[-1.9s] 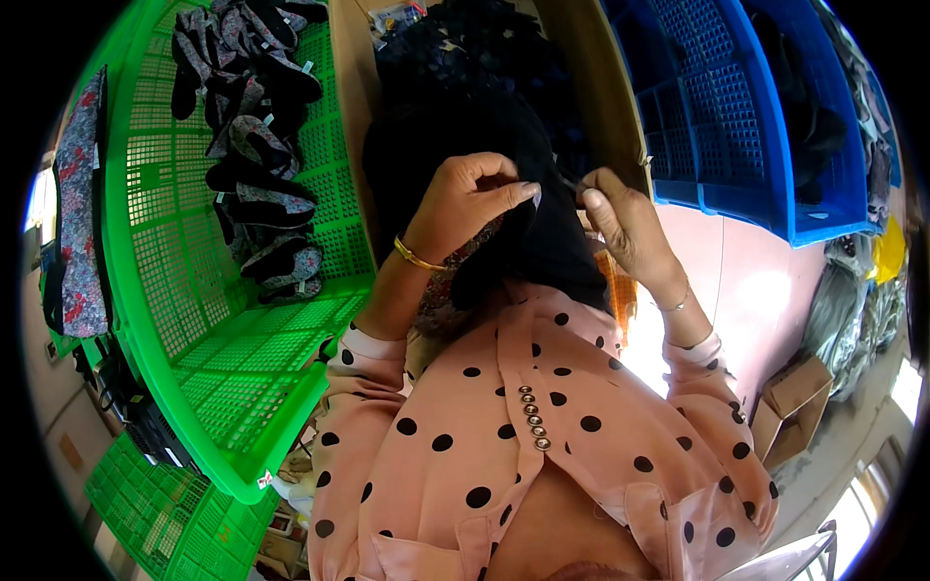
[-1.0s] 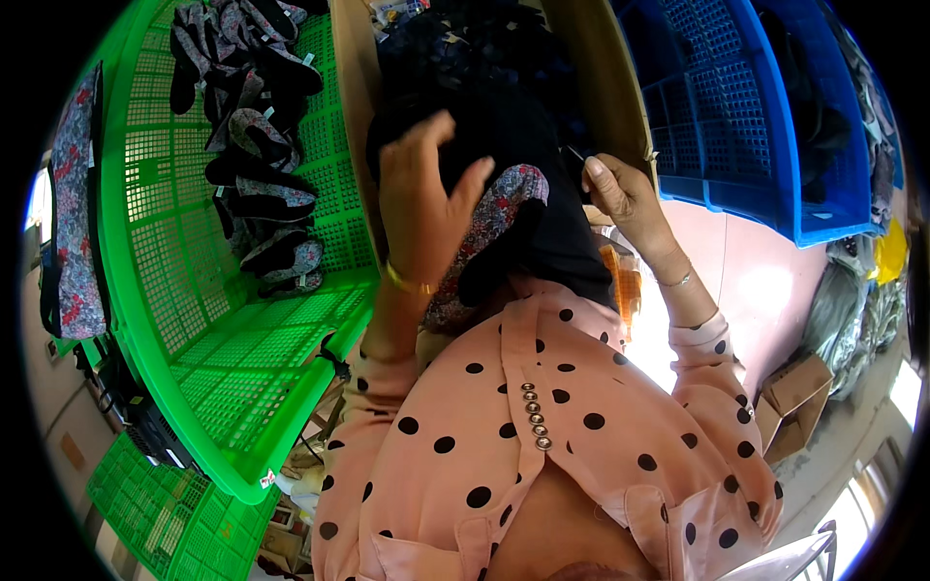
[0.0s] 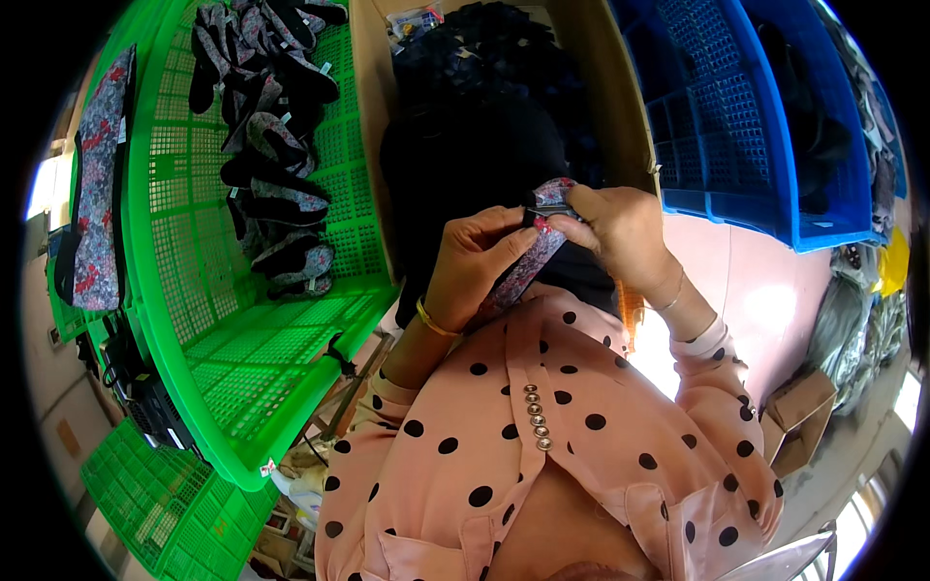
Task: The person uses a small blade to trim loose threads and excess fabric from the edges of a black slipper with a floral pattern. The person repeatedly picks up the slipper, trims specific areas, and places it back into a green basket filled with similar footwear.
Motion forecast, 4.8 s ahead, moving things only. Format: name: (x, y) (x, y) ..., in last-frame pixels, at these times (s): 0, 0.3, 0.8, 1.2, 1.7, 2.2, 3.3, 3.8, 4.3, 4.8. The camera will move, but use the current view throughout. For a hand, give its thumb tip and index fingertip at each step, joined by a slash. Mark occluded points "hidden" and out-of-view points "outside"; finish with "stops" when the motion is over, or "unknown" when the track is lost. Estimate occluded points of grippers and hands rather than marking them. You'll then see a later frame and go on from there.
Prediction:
black and floral slipper: (523, 261) (540, 269) (536, 264) (527, 268) (539, 265) (542, 265) (556, 255) (609, 305) (522, 317) (507, 261)
small metal thread snips: (559, 211) (624, 166) (604, 189) (612, 192) (611, 190) (616, 205) (622, 198) (605, 258) (543, 265) (545, 235)
left hand: (534, 234)/(542, 219) (545, 233)/(556, 221) (532, 246)/(550, 218) (501, 203)/(503, 201) (542, 249)/(547, 233) (540, 232)/(539, 232) (563, 240)/(555, 215) (574, 301)/(588, 280) (527, 375)/(521, 303) (500, 286)/(496, 262)
right hand: (555, 219)/(590, 216) (607, 193)/(606, 184) (577, 219)/(575, 212) (583, 220)/(583, 210) (585, 217)/(582, 210) (598, 218)/(607, 209) (633, 200)/(612, 235) (631, 267)/(568, 249) (531, 318)/(532, 289) (519, 279)/(521, 258)

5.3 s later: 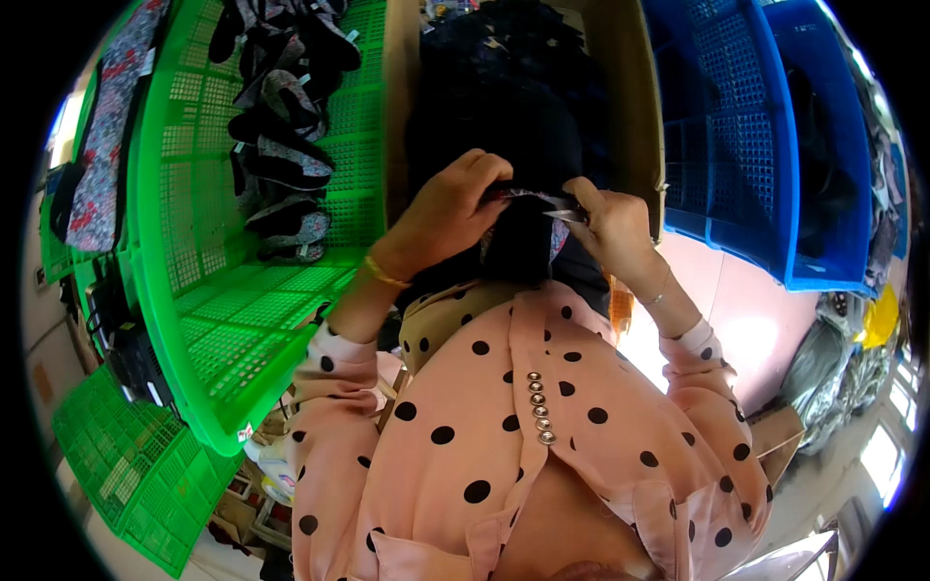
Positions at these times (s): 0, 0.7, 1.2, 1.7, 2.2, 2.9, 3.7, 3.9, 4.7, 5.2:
black and floral slipper: (523, 229) (518, 222) (522, 232) (523, 233) (522, 234) (525, 228) (507, 210) (511, 247) (516, 275) (527, 296)
small metal thread snips: (568, 215) (603, 171) (587, 195) (579, 194) (558, 189) (597, 151) (589, 273) (608, 273) (598, 279) (603, 284)
left hand: (498, 201)/(501, 179) (499, 181)/(503, 164) (538, 192)/(540, 181) (535, 175)/(533, 172) (536, 176)/(533, 171) (497, 169)/(495, 120) (455, 171)/(468, 153) (480, 272)/(480, 277) (518, 214)/(512, 211) (545, 271)/(554, 260)
right hand: (569, 220)/(565, 192) (604, 174)/(593, 182) (581, 206)/(597, 207) (569, 209)/(598, 208) (552, 204)/(587, 205) (569, 171)/(581, 170) (561, 274)/(573, 226) (583, 280)/(583, 253) (579, 288)/(572, 261) (587, 293)/(578, 260)

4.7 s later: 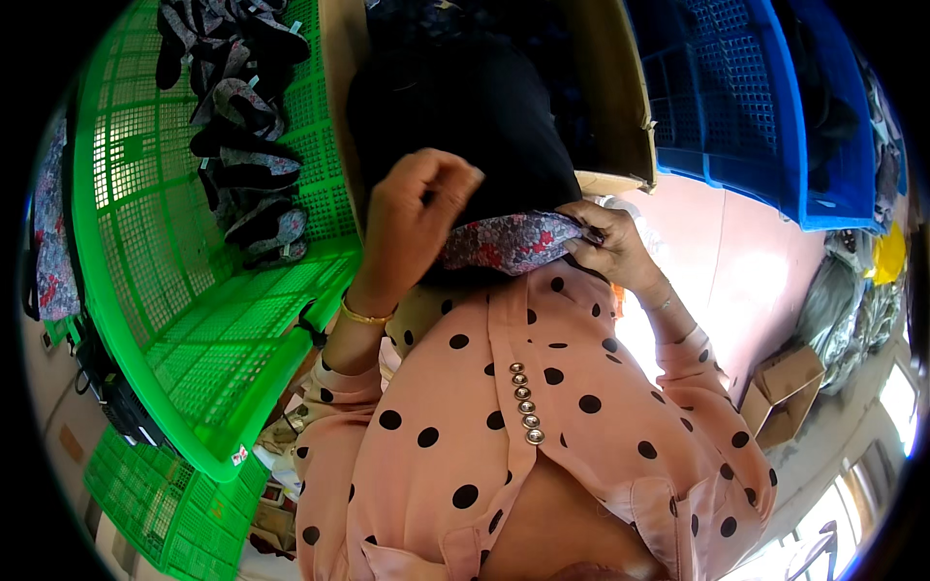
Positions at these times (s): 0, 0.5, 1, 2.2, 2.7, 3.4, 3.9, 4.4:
black and floral slipper: (494, 243) (505, 265) (502, 238) (481, 167) (483, 144) (486, 180) (533, 281) (519, 276)
small metal thread snips: (587, 234) (592, 240) (593, 216) (525, 182) (647, 104) (564, 212) (523, 257) (548, 269)
left hand: (476, 175)/(470, 173) (518, 235)/(527, 221) (507, 195)/(509, 184) (452, 158)/(471, 157) (456, 147)/(478, 142) (537, 242)/(506, 188) (535, 324)/(543, 285) (516, 311)/(522, 275)
right hand: (567, 247)/(555, 217) (577, 251)/(559, 216) (570, 226)/(566, 202) (537, 163)/(545, 140) (638, 116)/(617, 105) (530, 222)/(555, 213) (525, 293)/(540, 245) (538, 300)/(533, 295)

